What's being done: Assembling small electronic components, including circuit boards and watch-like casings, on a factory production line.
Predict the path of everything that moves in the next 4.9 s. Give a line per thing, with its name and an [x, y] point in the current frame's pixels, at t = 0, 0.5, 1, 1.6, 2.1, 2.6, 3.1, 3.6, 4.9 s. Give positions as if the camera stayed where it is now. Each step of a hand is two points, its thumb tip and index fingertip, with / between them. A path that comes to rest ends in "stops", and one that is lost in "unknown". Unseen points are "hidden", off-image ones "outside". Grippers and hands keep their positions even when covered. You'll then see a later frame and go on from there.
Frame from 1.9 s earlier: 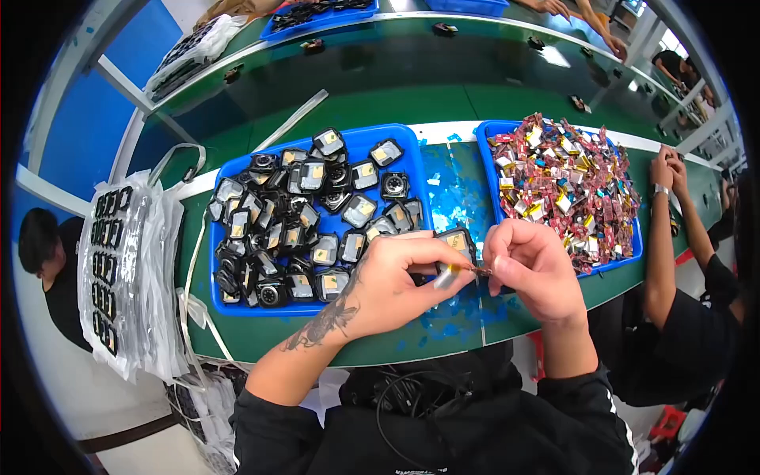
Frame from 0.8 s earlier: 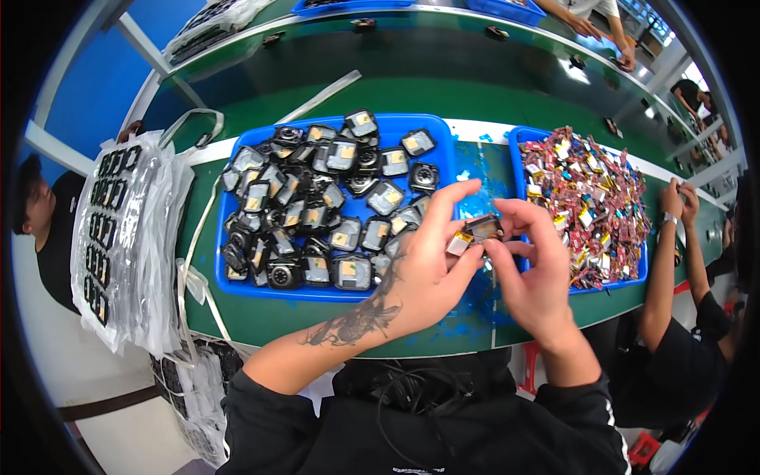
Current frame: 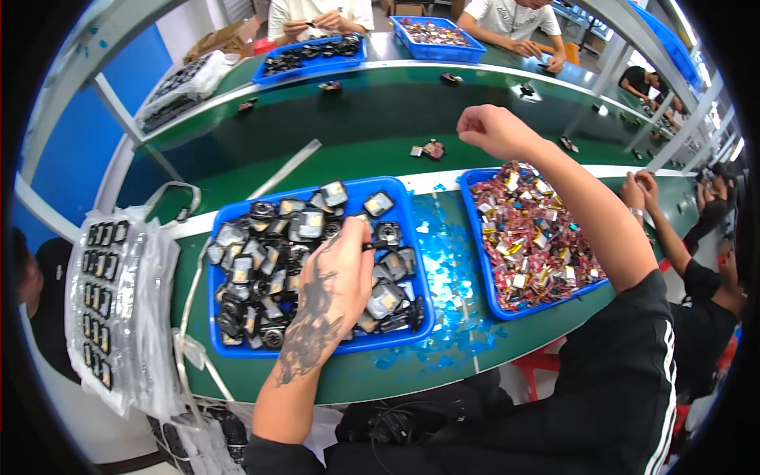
black watch casing: [363, 241] [407, 265] [396, 252] [405, 256] [406, 256] [430, 259] [427, 266] [423, 261] [436, 270]
red circuit board with battery: hidden [536, 215] [518, 230] [553, 209] [556, 215] [500, 260] [461, 266] [456, 268] [465, 293]
left hand: [367, 253]/[359, 242] [404, 258]/[405, 237] [411, 256]/[425, 246] [428, 275]/[435, 266] [426, 278]/[435, 268] [460, 303]/[461, 270] [455, 291]/[455, 282] [460, 293]/[448, 275] [461, 301]/[456, 290]
right hand: [465, 139]/[468, 135] [543, 229]/[537, 215] [544, 234]/[537, 227] [567, 208]/[562, 197] [564, 216]/[560, 205] [513, 242]/[510, 232] [478, 255]/[475, 235] [473, 260]/[467, 240] [559, 234]/[556, 222]

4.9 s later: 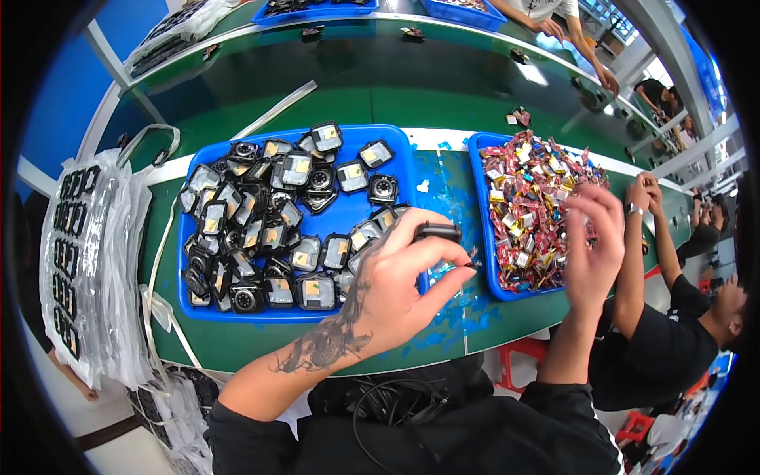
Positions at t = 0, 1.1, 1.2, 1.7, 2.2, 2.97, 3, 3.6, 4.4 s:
black watch casing: [437, 234] [442, 280] [440, 278] [427, 217] [428, 223] [449, 231] [451, 232] [458, 236] [463, 240]
red circuit board with battery: [468, 265] [474, 279] [474, 278] [475, 242] [470, 253] [467, 278] [467, 279] [459, 256] [463, 260]
left hand: [463, 274]/[458, 260] [444, 278]/[460, 271] [447, 278]/[457, 271] [443, 249]/[455, 220] [450, 253]/[464, 240] [432, 249]/[442, 199] [436, 252]/[444, 201] [452, 265]/[453, 217] [449, 270]/[458, 222]
right hand: [572, 215]/[572, 202] [485, 255]/[486, 256] [483, 235]/[488, 234] [483, 245]/[481, 231] [482, 251]/[479, 231] [478, 281]/[472, 263] [475, 280]/[469, 263] [461, 252]/[467, 246] [464, 256]/[470, 250]

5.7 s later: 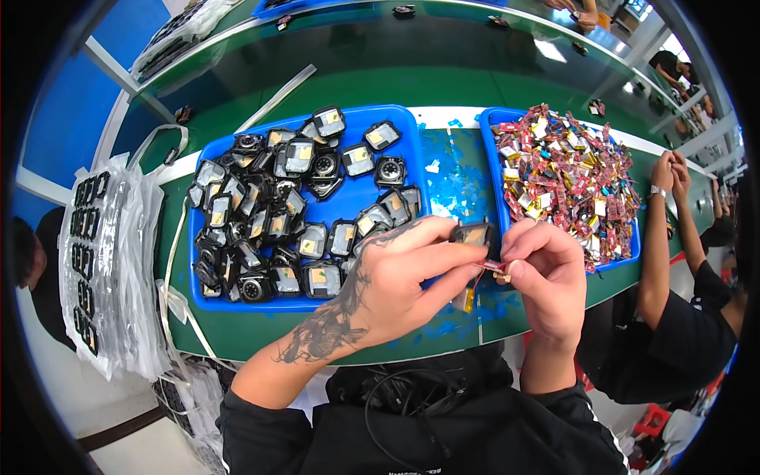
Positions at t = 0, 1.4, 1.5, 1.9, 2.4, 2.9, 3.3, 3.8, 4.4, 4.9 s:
black watch casing: [474, 237] [425, 92] [429, 69] [450, 77] [471, 66] stops
red circuit board with battery: [495, 270] [440, 93] [444, 71] [446, 78] [467, 64] stops
black watch casing: hidden hidden hidden hidden hidden [373, 175] [404, 199] [431, 208] [430, 204] [435, 210]
red circuit board with battery: hidden hidden hidden hidden hidden [560, 177] [537, 207] [456, 234] [460, 219] [496, 236]
left hand: [457, 261]/[475, 242] [383, 197]/[404, 144] [371, 193]/[395, 145] [386, 205]/[405, 171] [369, 177]/[375, 155] [380, 175]/[372, 146] [412, 190]/[414, 164] [464, 248]/[461, 237] [460, 236]/[464, 233] [452, 227]/[466, 204]
right hand: [503, 269]/[509, 256] [474, 128]/[478, 78] [465, 93]/[465, 52] [453, 85]/[465, 66] [583, 160]/[585, 155] [562, 186]/[568, 172] [534, 212]/[539, 192] [471, 225]/[477, 212] [499, 224]/[489, 201] [500, 251]/[513, 233]

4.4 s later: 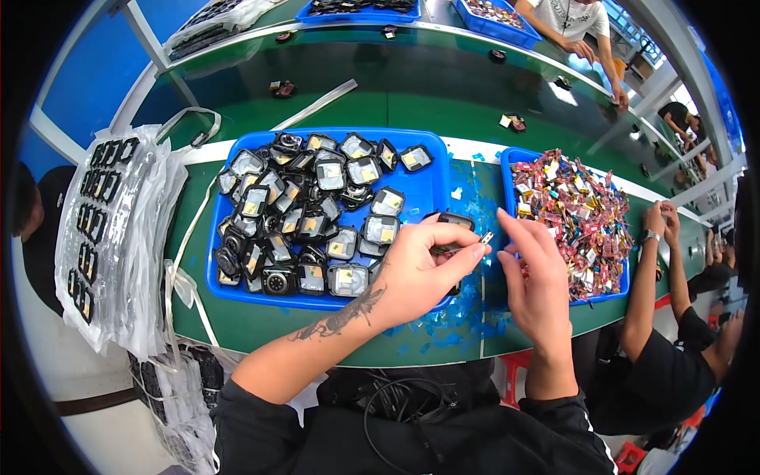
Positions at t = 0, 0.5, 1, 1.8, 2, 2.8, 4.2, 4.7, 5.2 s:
black watch casing: [455, 226] [473, 226] [490, 230] [511, 240] [516, 241] [525, 251] [496, 260] [506, 256] [499, 251]
red circuit board with battery: [480, 242] [523, 252] [491, 248] [507, 257] [513, 257] [524, 262] [520, 277] [521, 264] [500, 261]
left hand: [478, 256]/[481, 254] [475, 247]/[487, 230] [474, 261]/[486, 218] [477, 264]/[489, 223] [479, 267]/[489, 221] [479, 277]/[496, 234] [474, 293]/[484, 281] [478, 284]/[498, 238] [471, 277]/[487, 220]
right hand: [511, 250]/[506, 229] [512, 272]/[525, 257] [481, 253]/[487, 241] [492, 259]/[495, 252] [494, 261]/[497, 253] [497, 267]/[516, 269] [508, 282]/[510, 278] [492, 276]/[514, 250] [484, 270]/[504, 231]

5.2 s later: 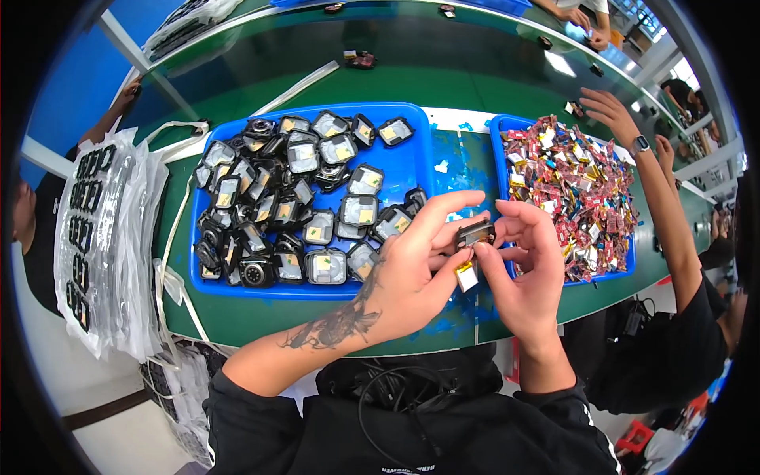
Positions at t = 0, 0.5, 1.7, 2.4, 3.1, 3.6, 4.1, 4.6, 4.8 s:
black watch casing: [475, 233] [462, 75] [500, 76] stops
red circuit board with battery: [477, 246] [457, 77] [497, 73] stops
black watch casing: hidden [372, 185] [412, 190] [436, 193] [443, 198] [451, 210] [437, 195] [449, 194] [467, 205]
red circuit board with battery: hidden hidden [553, 163] [521, 236] [494, 247] [483, 246] [470, 216] [502, 227] [464, 227]
left hand: [462, 257]/[476, 194] [371, 214]/[369, 191] [418, 180]/[425, 166] [475, 249]/[473, 216] [467, 258]/[472, 237] [472, 255]/[471, 240] [469, 238]/[466, 228] [447, 222]/[462, 175] [449, 232]/[463, 177]
right hand: [477, 249]/[497, 206] [456, 90]/[468, 70] [555, 173]/[559, 168] [532, 225]/[532, 217] [500, 239]/[507, 221] [478, 237]/[487, 223] [496, 233]/[486, 211] [514, 233]/[522, 221] [476, 234]/[479, 223]

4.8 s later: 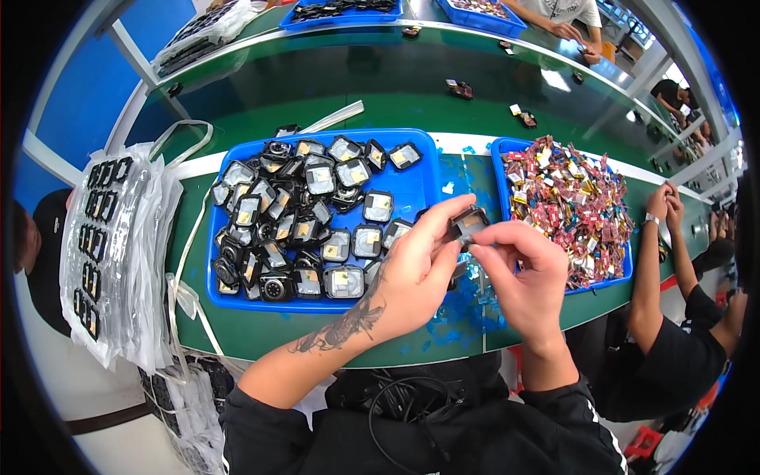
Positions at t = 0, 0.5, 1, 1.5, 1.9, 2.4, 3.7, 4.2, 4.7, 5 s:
black watch casing: [470, 223] [471, 223] [474, 223] [478, 234] [468, 223] [469, 233] [472, 240] [494, 223] [450, 111] [464, 111]
red circuit board with battery: [468, 243] [466, 242] [468, 242] [472, 254] [477, 255] [491, 262] [483, 248] [488, 235] [446, 113] [460, 110]
left hand: [454, 249]/[466, 198] [457, 251]/[470, 208] [460, 254]/[472, 213] [459, 259]/[476, 219] [465, 248]/[473, 199] [463, 265]/[482, 242] [475, 268]/[477, 223] [425, 218]/[438, 172] [380, 216]/[394, 197] [405, 217]/[400, 208]
right hand: [479, 249]/[481, 239] [474, 241]/[475, 230] [473, 242]/[477, 233] [476, 244]/[504, 246] [493, 260]/[499, 241] [508, 263]/[506, 249] [484, 255]/[505, 225] [492, 248]/[509, 202] [446, 120]/[459, 104] [481, 107]/[489, 99]

